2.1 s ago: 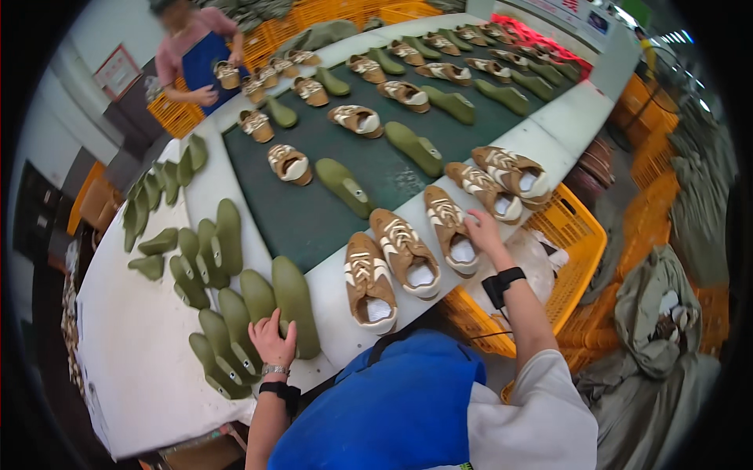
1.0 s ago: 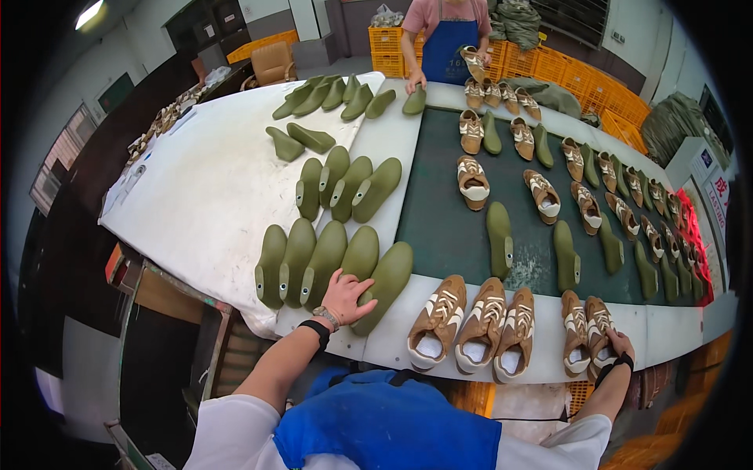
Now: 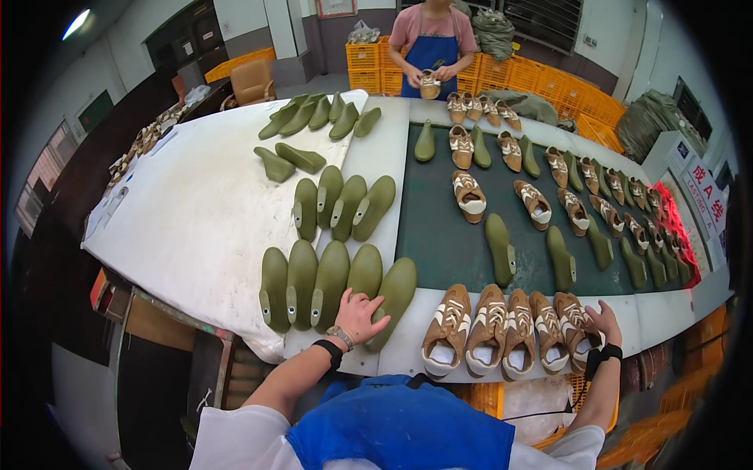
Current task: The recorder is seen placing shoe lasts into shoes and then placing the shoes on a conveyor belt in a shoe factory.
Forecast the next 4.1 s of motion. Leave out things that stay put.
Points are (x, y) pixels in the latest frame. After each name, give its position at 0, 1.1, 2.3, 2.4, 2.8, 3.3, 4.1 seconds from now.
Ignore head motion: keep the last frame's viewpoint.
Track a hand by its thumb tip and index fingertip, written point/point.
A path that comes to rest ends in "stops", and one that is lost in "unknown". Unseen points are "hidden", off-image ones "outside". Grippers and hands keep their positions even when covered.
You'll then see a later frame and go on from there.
brown sneaker with white stripes: (446, 330) (446, 330) (446, 330) (444, 328) (426, 326) (380, 313) (414, 190)
green plastic shoe last: (392, 301) (393, 297) (439, 233) stops
left hand: (387, 318)/(381, 298) (367, 310)/(374, 298) (360, 322)/(366, 306) (360, 323)/(367, 307) (362, 302)/(366, 278) (336, 263)/(350, 258) (366, 324)/(368, 309)
right hand: (588, 310)/(600, 301) (364, 337)/(373, 317) (425, 316)/(432, 313) (432, 365)/(439, 358) (426, 347)/(427, 350) (440, 328)/(423, 338) (419, 219)/(419, 202)

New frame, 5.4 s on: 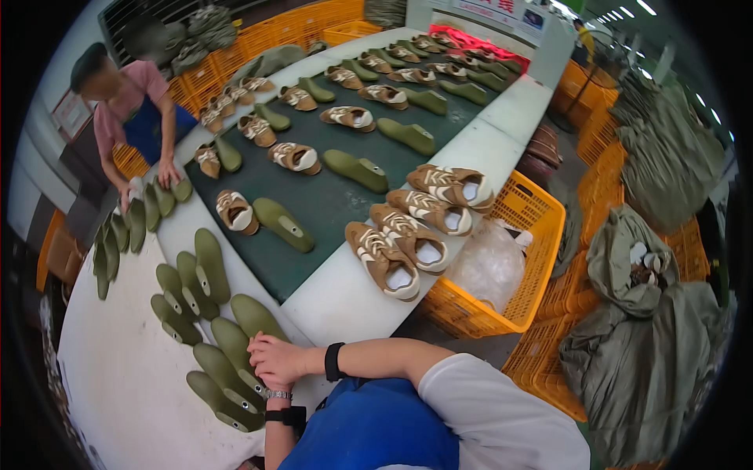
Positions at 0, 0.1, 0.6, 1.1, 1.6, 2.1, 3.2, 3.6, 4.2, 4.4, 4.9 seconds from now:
green plastic shoe last: (258, 322) (258, 322) (258, 322) (258, 322) (258, 322) (276, 331) (272, 338) stops
left hand: (282, 350)/(270, 341) (282, 351)/(269, 341) (288, 352)/(274, 342) (304, 345)/(287, 334) (309, 364)/(295, 351) (234, 384)/(219, 383) (224, 391)/(224, 391) (233, 395)/(228, 393) (229, 401)/(225, 398) (228, 396)/(224, 394) (221, 400)/(215, 395)
right hand: (265, 378)/(262, 375) (266, 378)/(265, 375) (278, 383)/(274, 379) (283, 373)/(278, 372) (280, 358)/(274, 355) (287, 365)/(281, 360) (326, 363)/(303, 350) (456, 330)/(454, 327) (442, 317)/(437, 313) (446, 317)/(440, 313) (409, 347)/(400, 343)

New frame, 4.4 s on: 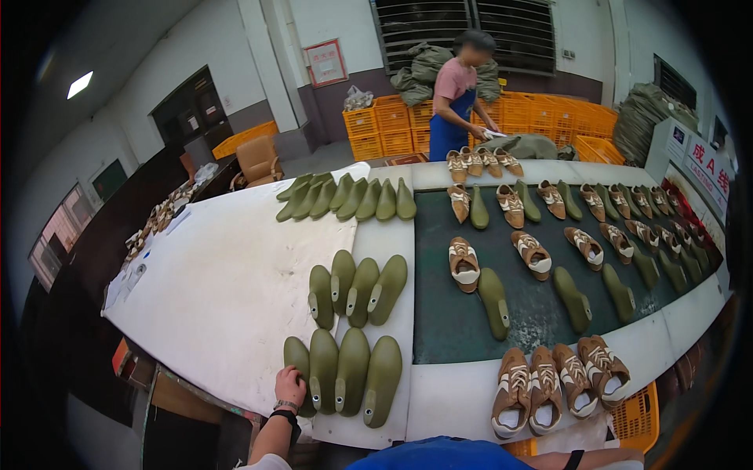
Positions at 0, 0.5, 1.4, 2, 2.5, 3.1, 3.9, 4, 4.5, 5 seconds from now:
green plastic shoe last: (382, 380) (382, 380) (382, 380) (382, 380) (382, 380) (436, 317) (438, 321) (446, 330) stops
left hand: (302, 378)/(301, 374) (295, 377)/(294, 369) (295, 376)/(293, 370) (298, 380)/(298, 373) (304, 383)/(303, 379) (304, 382)/(304, 377) (300, 375)/(298, 369) (299, 375)/(297, 369) (311, 363)/(311, 357) (415, 406)/(423, 393)
right hand: (509, 465)/(508, 459) (464, 465)/(461, 458) outside/(458, 465) outside (400, 418)/(398, 402) (421, 342)/(418, 331) (431, 357)/(425, 339) (456, 363)/(453, 355) (506, 419)/(514, 402) (476, 423)/(488, 411)

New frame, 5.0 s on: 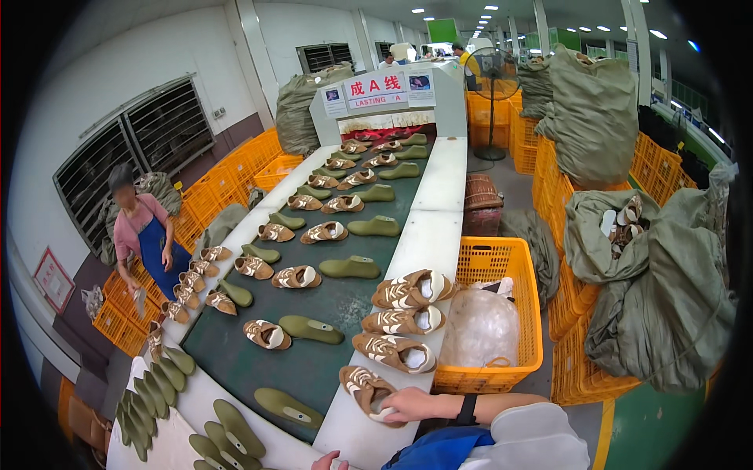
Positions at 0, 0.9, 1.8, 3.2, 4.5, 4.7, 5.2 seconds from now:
brown sneaker with white stripes: (371, 394) (331, 451) (225, 392) (234, 386) stops
green plastic shoe last: (288, 408) (288, 408) (288, 408) (279, 387) (297, 374) stops
left hand: (343, 462)/(335, 452) (361, 463)/outside outside stops
right hand: (387, 421)/(381, 407) outside/(372, 462) (257, 398)/(253, 392) (303, 396)/(299, 393) (365, 422)/(349, 414) stops

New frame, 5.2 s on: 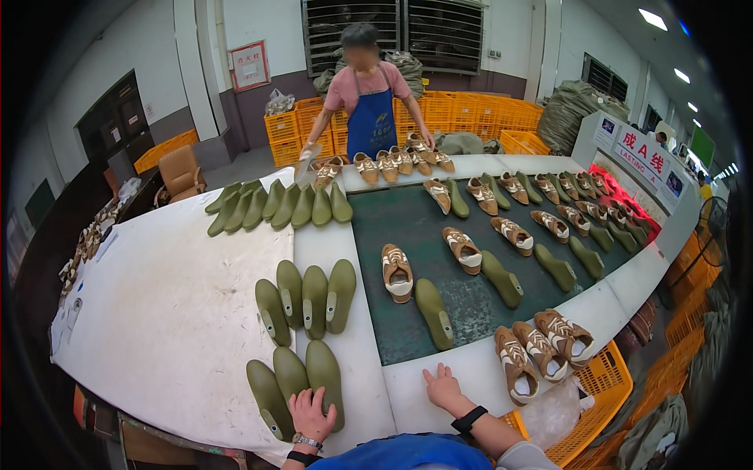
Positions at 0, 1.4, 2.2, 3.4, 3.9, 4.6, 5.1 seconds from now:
brown sneaker with white stripes: hidden hidden hidden hidden hidden (430, 388) (461, 363)

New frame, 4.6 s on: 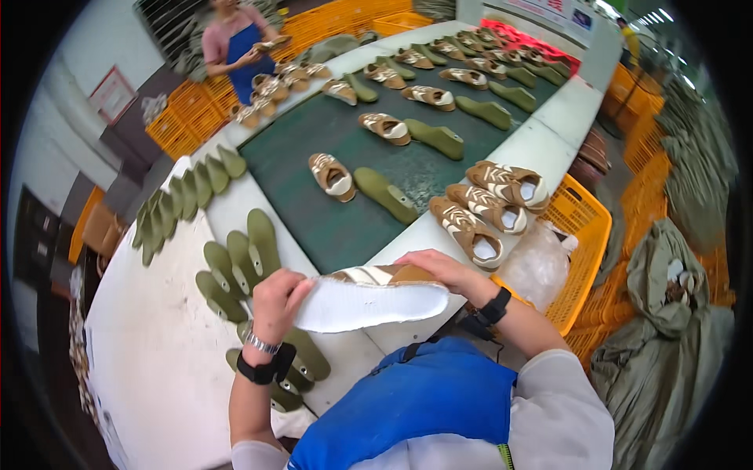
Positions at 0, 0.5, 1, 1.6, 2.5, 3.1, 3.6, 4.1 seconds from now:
green plastic shoe last: (306, 352) (306, 352) (305, 332) (331, 296) (319, 224) (334, 222) stops
brown sneaker with white stripes: (371, 296) (394, 255) (402, 275) stops
brown sneaker with white stripes: hidden (194, 133) (194, 133) (199, 240) (193, 229) (349, 313) (335, 315) (340, 293)
left hand: (311, 282)/(303, 285) (289, 325)/(277, 315) (331, 364)/(313, 343) (212, 275)/(192, 263) (177, 237)/(174, 234) (276, 288)/(276, 271) (286, 290)/(285, 282) (273, 281)/(275, 281)
right hand: (405, 256)/(391, 266) (419, 300)/(417, 291) (380, 325)/(367, 314) (349, 320)/(333, 300) (348, 258)/(331, 237) (382, 315)/(360, 294) (359, 316)/(346, 299) (397, 292)/(391, 295)

